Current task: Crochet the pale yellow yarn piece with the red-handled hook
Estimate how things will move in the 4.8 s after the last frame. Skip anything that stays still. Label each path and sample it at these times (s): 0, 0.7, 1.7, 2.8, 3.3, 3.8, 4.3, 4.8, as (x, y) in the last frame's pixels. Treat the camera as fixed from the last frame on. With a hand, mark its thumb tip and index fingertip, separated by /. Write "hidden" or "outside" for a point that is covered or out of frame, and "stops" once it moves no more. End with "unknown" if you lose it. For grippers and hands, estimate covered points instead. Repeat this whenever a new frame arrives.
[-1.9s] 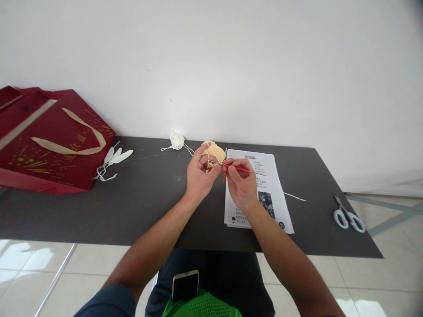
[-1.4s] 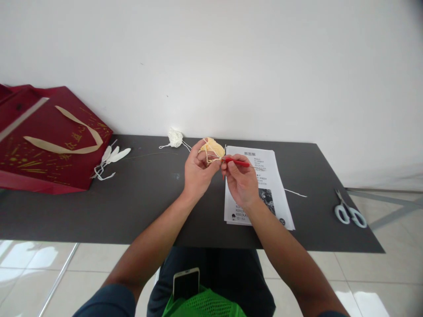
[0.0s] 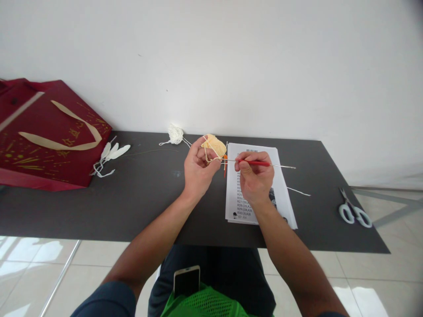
red-handled crochet hook: (256, 163) (252, 171) (231, 182) (252, 163) (252, 157) (244, 157) (241, 157) (240, 162)
left hand: (222, 159)/(208, 138) (220, 159)/(205, 137) (218, 153)/(206, 141) (217, 162)/(210, 136) (221, 163)/(217, 140) (222, 160)/(216, 140) (221, 158)/(211, 134) (222, 157)/(209, 134)
right hand: (240, 161)/(248, 161) (235, 166)/(241, 165) (220, 173)/(218, 166) (236, 162)/(242, 161) (243, 158)/(247, 158) (239, 154)/(238, 155) (238, 153)/(235, 155) (231, 161)/(232, 155)

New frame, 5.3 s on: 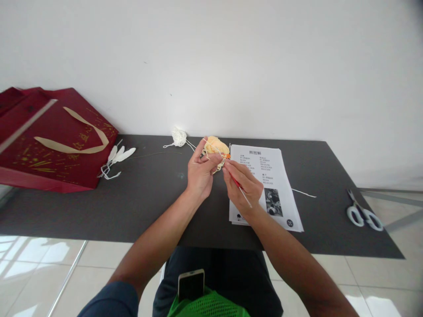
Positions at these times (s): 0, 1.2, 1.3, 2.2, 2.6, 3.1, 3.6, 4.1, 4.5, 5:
red-handled crochet hook: (237, 182) (255, 162) (256, 162) (255, 159) (244, 159) (243, 160) (245, 160) (254, 162) (255, 163) (254, 165)
left hand: (222, 155)/(207, 137) (222, 161)/(212, 136) (223, 163)/(216, 138) (221, 176)/(231, 157) (225, 165)/(225, 145) (229, 158)/(211, 134) (228, 161)/(216, 138) (225, 159)/(213, 137) stops
right hand: (223, 176)/(225, 165) (241, 161)/(245, 159) (241, 161)/(246, 160) (246, 163)/(248, 161) (239, 158)/(239, 158) (238, 158)/(238, 158) (240, 158)/(240, 159) (244, 159)/(248, 160) (245, 160)/(249, 160) (241, 163)/(246, 162)

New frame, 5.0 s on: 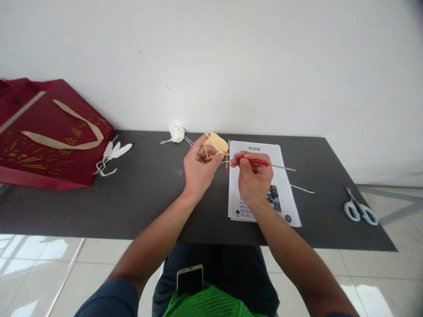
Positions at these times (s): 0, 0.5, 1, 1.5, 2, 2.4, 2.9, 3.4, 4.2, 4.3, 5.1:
red-handled crochet hook: (254, 161) (241, 175) (235, 179) (248, 157) (254, 162) (254, 155) (246, 154) (245, 155) (233, 180) (233, 179) (249, 156)
left hand: (224, 154)/(211, 134) (220, 152)/(205, 137) (219, 151)/(211, 139) (224, 156)/(218, 138) (221, 159)/(216, 134) (223, 159)/(219, 135) (226, 158)/(221, 138) (225, 157)/(215, 131) (221, 149)/(211, 133) (220, 150)/(213, 135) (223, 156)/(215, 136)
right hand: (241, 159)/(246, 157) (228, 170)/(228, 166) (224, 172)/(221, 164) (238, 155)/(240, 154) (239, 160)/(244, 159) (245, 154)/(247, 155) (241, 151)/(240, 152) (240, 152)/(238, 153) (223, 172)/(222, 161) (223, 172)/(223, 162) (240, 154)/(241, 152)

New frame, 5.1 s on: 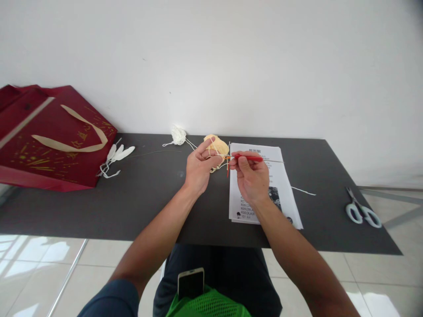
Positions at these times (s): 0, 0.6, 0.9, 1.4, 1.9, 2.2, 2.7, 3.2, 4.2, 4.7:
left hand: (224, 158)/(216, 139) (222, 163)/(222, 144) (222, 164)/(224, 146) (221, 168)/(226, 147) (222, 165)/(225, 155) (227, 160)/(225, 143) (225, 160)/(221, 138) (223, 161)/(224, 148) stops
right hand: (240, 156)/(241, 154) (244, 157)/(247, 158) (242, 159)/(246, 160) (245, 159)/(248, 159) (243, 157)/(244, 157) (238, 155)/(238, 156) (241, 154)/(240, 155) (242, 153)/(243, 155) stops

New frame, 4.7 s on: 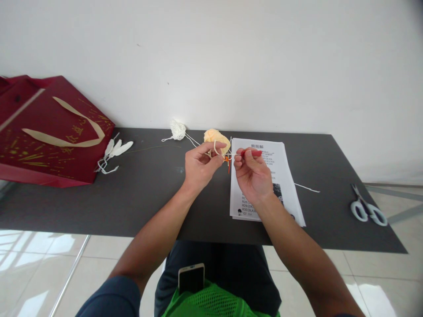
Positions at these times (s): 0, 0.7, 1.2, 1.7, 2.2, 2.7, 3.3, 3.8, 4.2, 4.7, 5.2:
red-handled crochet hook: (251, 153) (263, 164) (260, 156) (262, 155) stops
left hand: (225, 156)/(225, 146) (225, 153)/(222, 138) (226, 154)/(222, 136) (227, 154)/(219, 132) (227, 154)/(217, 130) (230, 155)/(215, 129) (227, 154)/(216, 131) (228, 155)/(218, 132) (228, 156)/(219, 134) stops
right hand: (247, 150)/(248, 152) (249, 160)/(255, 158) (253, 152)/(254, 153) (254, 152)/(256, 154) (254, 153)/(256, 154) (253, 153)/(256, 153) (254, 154)/(256, 154) (253, 154)/(255, 154) (252, 154)/(255, 154) (256, 153)/(258, 153) (256, 153)/(257, 154)

